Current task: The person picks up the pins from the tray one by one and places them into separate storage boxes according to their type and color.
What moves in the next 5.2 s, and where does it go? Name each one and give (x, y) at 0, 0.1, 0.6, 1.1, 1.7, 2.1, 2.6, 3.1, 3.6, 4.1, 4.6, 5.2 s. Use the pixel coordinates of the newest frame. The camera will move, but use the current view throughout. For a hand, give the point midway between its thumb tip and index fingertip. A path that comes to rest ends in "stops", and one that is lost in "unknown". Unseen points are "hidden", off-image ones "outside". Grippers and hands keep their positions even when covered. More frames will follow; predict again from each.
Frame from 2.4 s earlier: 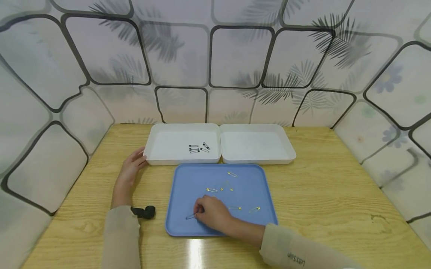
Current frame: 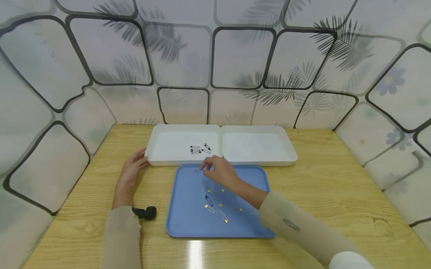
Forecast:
black safety pin: (199, 171) (198, 168) (198, 157) (192, 148) (186, 144) (185, 145) (182, 149) (183, 151) stops
right hand: (203, 171) (203, 168) (202, 156) (196, 147) (189, 144) (188, 145) (185, 149) (185, 150) (186, 149) (185, 147) (193, 151) (204, 167)

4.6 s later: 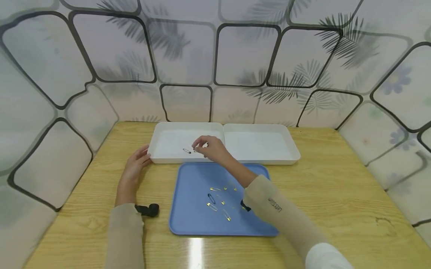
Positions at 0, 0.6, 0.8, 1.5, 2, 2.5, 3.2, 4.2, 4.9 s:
black safety pin: (211, 198) (211, 198) (211, 198) (211, 198) (211, 198) (212, 198) (213, 196) (212, 199) (211, 188)
right hand: (194, 148) (205, 165) (206, 171) (211, 189) (213, 196) (213, 196) (216, 197) (216, 198) (215, 187)

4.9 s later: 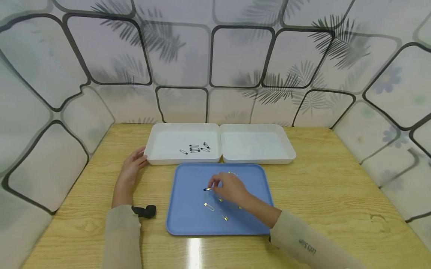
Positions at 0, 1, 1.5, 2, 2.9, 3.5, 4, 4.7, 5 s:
black safety pin: (208, 189) (207, 162) (203, 149) (196, 143) (187, 147) (188, 151) stops
left hand: (146, 151) (145, 153) (145, 152) (145, 152) (145, 153) (145, 153) (142, 149) (176, 145) (189, 156)
right hand: (212, 188) (210, 162) (206, 148) (198, 144) (189, 147) (191, 146) (204, 138) (268, 139) (285, 141)

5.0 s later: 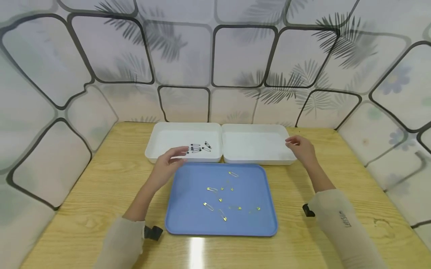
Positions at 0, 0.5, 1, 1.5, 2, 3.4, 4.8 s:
gold safety pin: (212, 189) (212, 189) (212, 189) (212, 189) (212, 189) (211, 189) (222, 158)
left hand: (187, 154) (202, 172) (210, 181) (212, 187) (212, 187) (212, 188) (218, 156)
right hand: (286, 141) (295, 147) (294, 150) stops

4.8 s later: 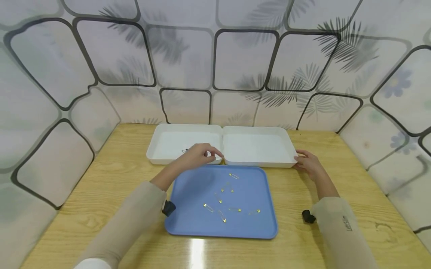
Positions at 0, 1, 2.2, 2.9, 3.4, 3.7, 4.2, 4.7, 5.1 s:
gold safety pin: (222, 160) hidden (248, 149) stops
left hand: (219, 158) (243, 144) (246, 147) (250, 146) (242, 156) (238, 167) (234, 174) stops

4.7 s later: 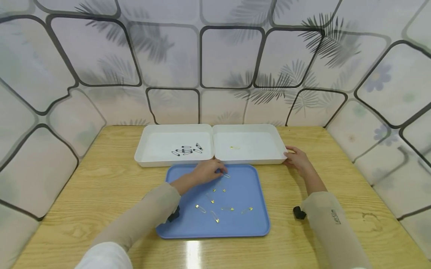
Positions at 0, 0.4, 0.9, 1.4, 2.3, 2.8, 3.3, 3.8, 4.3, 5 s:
gold safety pin: (226, 175) (225, 174) (226, 176) (229, 167) (238, 150) (236, 150) (236, 151) hidden hidden (235, 150)
left hand: (225, 174) (225, 175) (226, 174) (229, 166) (236, 148) (235, 148) (236, 149) (237, 147) (240, 147) (228, 169)

